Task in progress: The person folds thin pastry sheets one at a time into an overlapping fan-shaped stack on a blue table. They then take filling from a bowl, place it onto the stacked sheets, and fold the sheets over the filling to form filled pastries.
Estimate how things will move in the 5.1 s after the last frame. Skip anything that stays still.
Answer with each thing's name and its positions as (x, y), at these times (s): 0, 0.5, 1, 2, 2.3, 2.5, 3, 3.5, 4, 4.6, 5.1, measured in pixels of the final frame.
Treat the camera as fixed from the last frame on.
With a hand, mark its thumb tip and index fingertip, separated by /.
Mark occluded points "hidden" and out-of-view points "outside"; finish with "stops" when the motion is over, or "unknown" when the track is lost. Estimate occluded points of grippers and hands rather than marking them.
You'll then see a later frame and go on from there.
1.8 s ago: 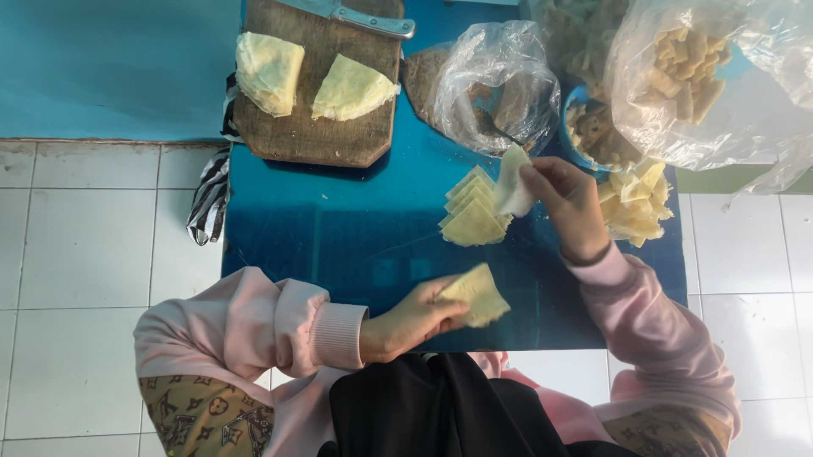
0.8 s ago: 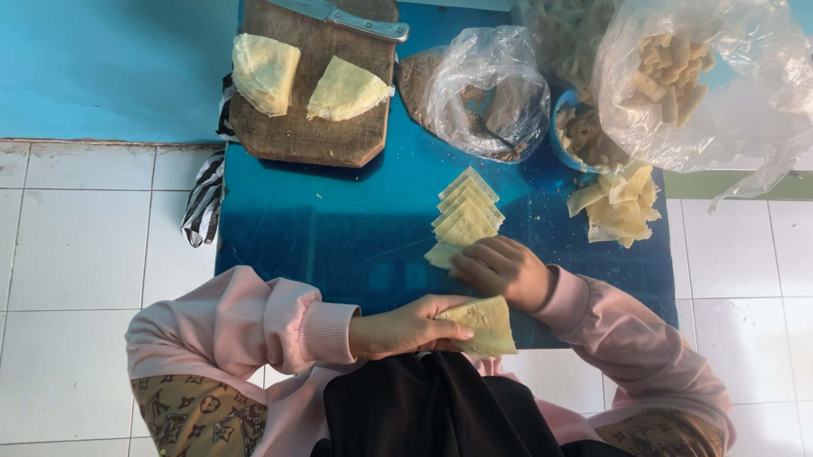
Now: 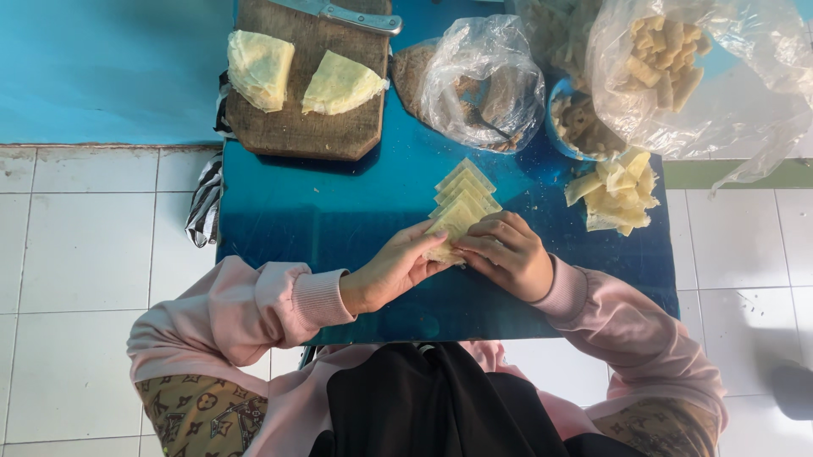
bunch of wedge-shaped pastry sheets: (453, 230) (455, 227) (449, 235) (409, 203) (431, 213) (445, 230) (450, 235) (446, 228) (448, 254) (414, 216) (439, 228)
thin pastry sheet: hidden (459, 223) (474, 208) (445, 251) (444, 256) hidden hidden hidden hidden hidden hidden
thin pastry sheet: hidden hidden hidden hidden hidden hidden hidden (448, 229) (479, 217) (452, 259) (449, 269)
left hand: (440, 230)/(462, 225) (453, 237)/(470, 226) (440, 238)/(455, 222) (393, 204)/(412, 187) (413, 221)/(430, 200) (440, 250)/(458, 225) (448, 257)/(465, 234) (437, 240)/(459, 235) (436, 248)/(456, 244) (398, 214)/(419, 204) (424, 235)/(444, 217)
right hand: (461, 258)/(460, 241) (469, 240)/(470, 227) (490, 213)/(487, 204) (450, 276)/(444, 264) (458, 264)/(458, 247) (463, 255)/(462, 236) (463, 253)/(461, 239) (453, 257)/(452, 232) (490, 207)/(483, 205) (458, 293)/(448, 271) (465, 283)/(464, 266)

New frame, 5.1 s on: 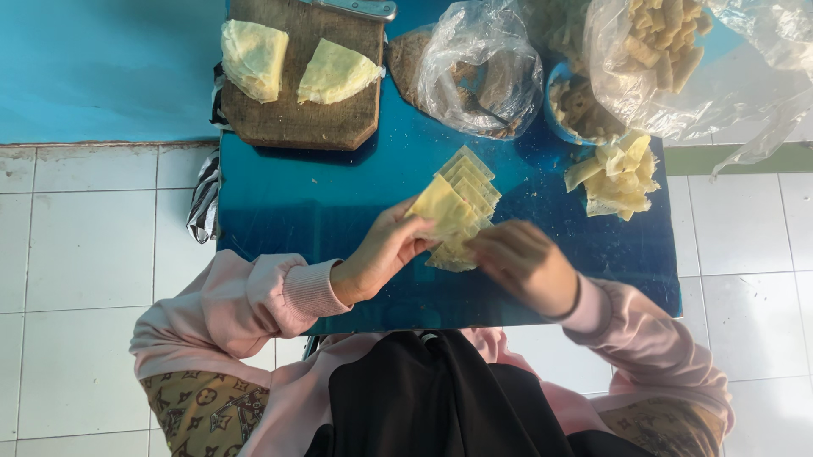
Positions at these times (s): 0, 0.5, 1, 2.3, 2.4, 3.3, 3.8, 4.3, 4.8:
bunch of wedge-shaped pastry sheets: (442, 211) (450, 212) (446, 205) (420, 180) (421, 182) (422, 175) (398, 135) (299, 51) (284, 81)
thin pastry sheet: hidden hidden (447, 201) (454, 233) (460, 242) (453, 226) (453, 251) (444, 265) (456, 303)
left hand: (428, 217)/(447, 199) (449, 233)/(464, 209) (451, 233)/(460, 211) (414, 188)/(432, 177) (415, 188)/(430, 179) (415, 181)/(431, 170) (378, 144)/(394, 131) (290, 48)/(286, 14) (307, 107)/(313, 81)
right hand: (471, 264)/(469, 246) (488, 242)/(466, 221) (467, 222)/(464, 210) (478, 270)/(463, 250) (470, 285)/(462, 256) (466, 266)/(460, 241) (452, 302)/(448, 269) (440, 310)/(432, 288) (569, 193)/(571, 161)

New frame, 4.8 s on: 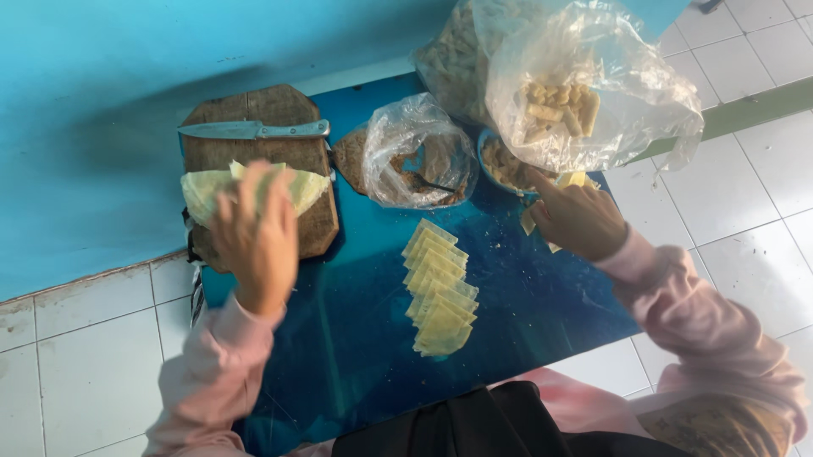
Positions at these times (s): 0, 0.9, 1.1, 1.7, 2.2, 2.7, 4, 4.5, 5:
left hand: (286, 199)/(286, 177) (432, 379)/(453, 372) (431, 373)/(453, 364) (433, 375)/(445, 362) (434, 375)/(444, 362) (432, 377)/(442, 363) (427, 395)/(444, 379) (425, 390)/(441, 372) (433, 393)/(444, 373)
right hand: (540, 206)/(534, 176) (543, 215)/(526, 189) (552, 215)/(533, 194) (551, 211)/(527, 180) (557, 209)/(528, 197) (563, 219)/(528, 200) (492, 382)/(457, 343) (485, 385)/(449, 344) (542, 261)/(540, 231)

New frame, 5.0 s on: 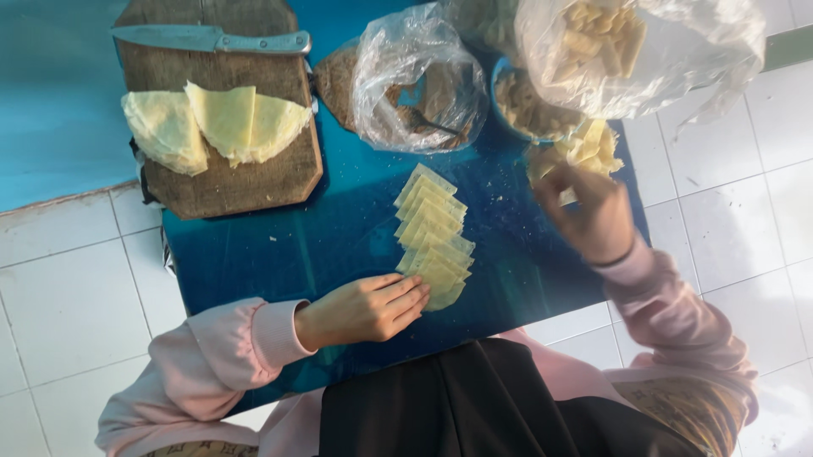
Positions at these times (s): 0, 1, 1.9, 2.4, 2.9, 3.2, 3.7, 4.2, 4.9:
left hand: (413, 311)/(424, 294) (414, 306)/(424, 292) (417, 296)/(429, 280) (419, 293)/(429, 279) (411, 289)/(424, 278) stops
right hand: (528, 192)/(529, 161) (529, 156)/(526, 99) (530, 151)/(524, 117) (518, 200)/(506, 154) (464, 268)/(432, 239) (463, 244)/(430, 216) (467, 219)/(434, 202) (470, 225)/(444, 203) (474, 189)/(453, 193)

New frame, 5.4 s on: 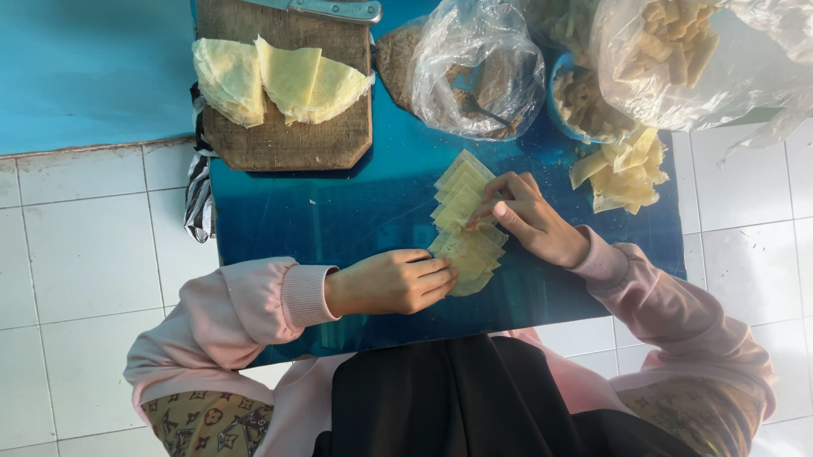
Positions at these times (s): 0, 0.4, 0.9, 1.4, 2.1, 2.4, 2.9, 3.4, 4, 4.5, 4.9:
left hand: (431, 285)/(449, 276) (429, 286)/(448, 277) (424, 285)/(442, 276) (419, 284)/(438, 277) (414, 282)/(429, 274) (414, 281)/(429, 273) (410, 277)/(425, 272) (408, 276)/(425, 270) (409, 278)/(425, 271) (407, 280)/(424, 273) (408, 285)/(423, 275)
right hand: (500, 207)/(476, 221) (501, 237)/(472, 212) (477, 225)/(458, 183) (475, 297)/(447, 254) (467, 218)/(443, 180) (468, 203)/(456, 158) (525, 147)/(554, 123) (523, 133)/(550, 118) (564, 116)/(574, 134) (550, 182)/(526, 167) (467, 284)/(439, 250)

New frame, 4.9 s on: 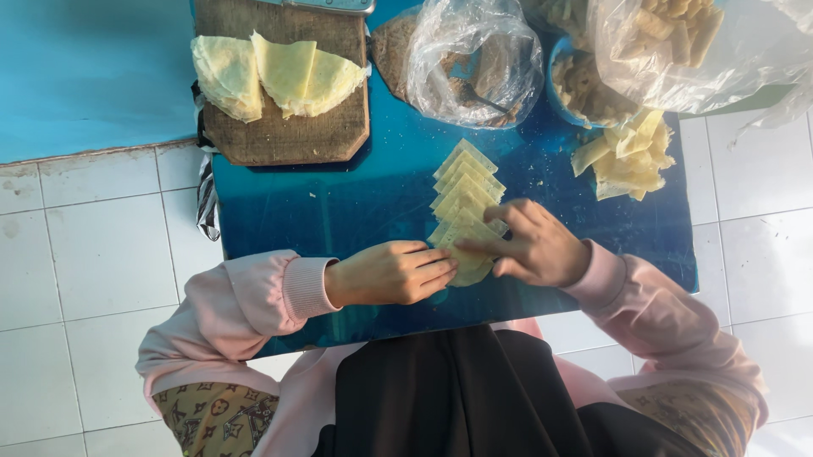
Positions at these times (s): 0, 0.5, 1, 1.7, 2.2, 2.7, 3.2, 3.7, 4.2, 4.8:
right hand: (495, 276)/(464, 242) (488, 242)/(463, 206) (484, 210)/(459, 177) (587, 133)/(590, 97) (594, 106)/(560, 80) (584, 105)/(566, 100) (541, 188)/(513, 158) (488, 196)/(462, 159) (491, 221)/(459, 184) (487, 185)/(461, 152)

